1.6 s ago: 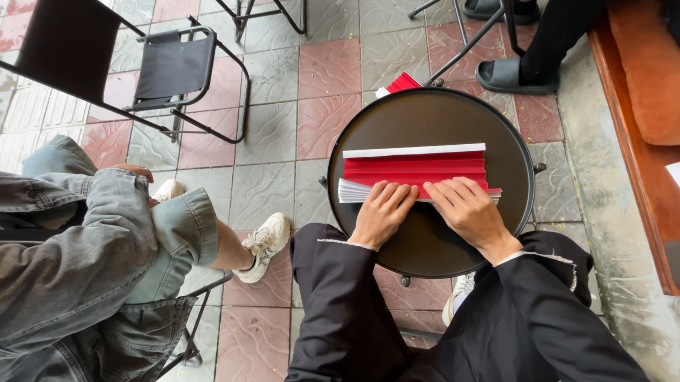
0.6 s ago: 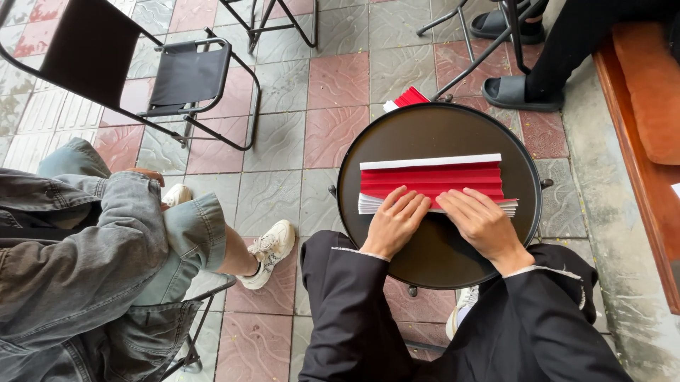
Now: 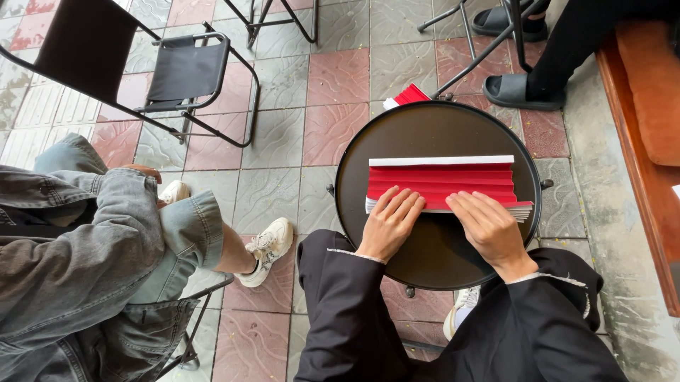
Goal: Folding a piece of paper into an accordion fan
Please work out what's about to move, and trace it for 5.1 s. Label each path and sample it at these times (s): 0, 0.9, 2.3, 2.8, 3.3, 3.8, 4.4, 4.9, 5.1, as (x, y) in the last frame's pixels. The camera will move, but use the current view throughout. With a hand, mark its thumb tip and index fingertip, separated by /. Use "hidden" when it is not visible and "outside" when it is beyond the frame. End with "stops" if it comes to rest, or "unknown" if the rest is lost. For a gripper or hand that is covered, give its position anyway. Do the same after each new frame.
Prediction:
red and white pleated paper: (444, 186) (476, 125) (440, 191) stops
left hand: (415, 208)/(422, 200) (464, 218)/(463, 192) (414, 217)/(413, 221) (409, 222)/(413, 220) (414, 220)/(412, 222) (413, 228)/(413, 232) (439, 230)/(438, 230) (379, 225)/(382, 226) (378, 224)/(383, 227)
right hand: (456, 209)/(449, 201) (474, 174)/(477, 179) (453, 223)/(440, 214) (454, 225)/(437, 218) (438, 222)/(438, 223) (499, 229)/(497, 224) (498, 227)/(496, 221) (497, 228)/(495, 223) (492, 226)/(490, 227)

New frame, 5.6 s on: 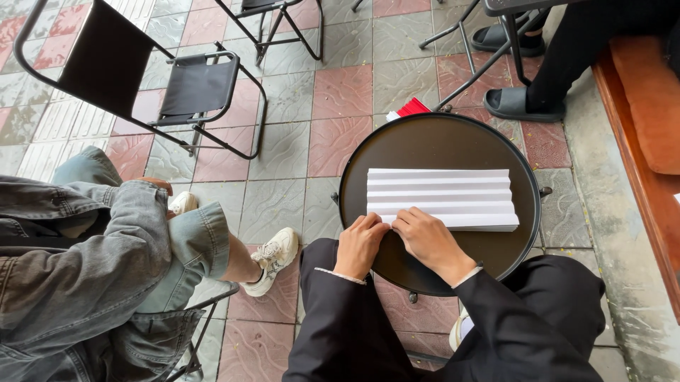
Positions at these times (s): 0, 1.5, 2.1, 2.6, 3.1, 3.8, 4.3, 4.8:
red and white pleated paper: (441, 198) (438, 201) (439, 200) (442, 200) (440, 201) (439, 200) (438, 200) (422, 198)
left hand: (387, 228)/(387, 232) (395, 231)/(397, 233) (386, 228)/(384, 233) (386, 228)/(384, 232) (383, 229)/(383, 234) (476, 233)/(474, 236) (393, 227)/(390, 230) (452, 230)/(450, 223)
right hand: (395, 227)/(400, 232) (495, 230)/(497, 233) (465, 228)/(466, 230) (399, 230)/(403, 233) (501, 234)/(497, 231) (499, 233)/(497, 228) (498, 234)/(496, 230) (476, 228)/(477, 226)

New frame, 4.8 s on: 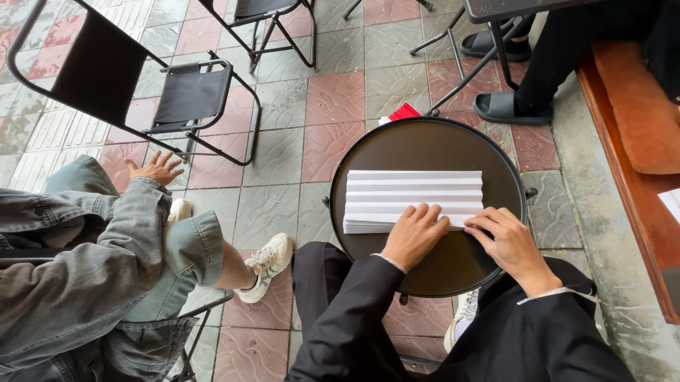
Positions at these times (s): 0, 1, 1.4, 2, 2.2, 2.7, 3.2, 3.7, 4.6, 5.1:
left hand: (444, 231)/(441, 224) (443, 223)/(439, 220) (446, 223)/(439, 224) (386, 231)/(394, 225) (386, 228)/(395, 222) (384, 228)/(389, 222) (380, 229)/(388, 222) (384, 229)/(392, 224) (392, 228)/(400, 216) (392, 234)/(402, 223)
right hand: (467, 228)/(468, 226) (463, 222)/(464, 221) (464, 226)/(463, 223) (470, 227)/(469, 224) (471, 227)/(470, 222) (466, 226)/(463, 223) (461, 227)/(455, 221) (454, 226)/(450, 222) (459, 221)/(452, 217) (457, 227)/(449, 225)

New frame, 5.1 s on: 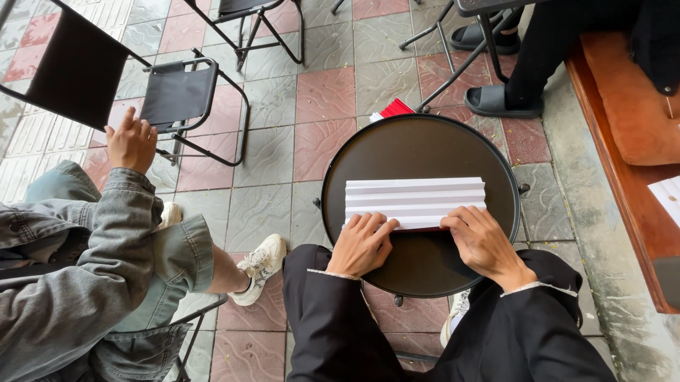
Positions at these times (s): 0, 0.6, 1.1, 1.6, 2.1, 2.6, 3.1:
red and white pleated paper: (415, 204) (416, 197) (419, 191) (414, 193) (425, 191) stops
left hand: (384, 235)/(394, 225) (387, 213)/(394, 210) (403, 211)/(401, 198) (413, 211)/(412, 206) (407, 211)/(406, 208) (398, 213)/(396, 209) (379, 209)/(377, 205)
right hand: (450, 227)/(442, 224) (443, 216)/(441, 210) (443, 206)/(442, 200) (423, 212)/(419, 205) (432, 209)/(429, 202) (436, 210)/(435, 202) (443, 209)/(443, 196)

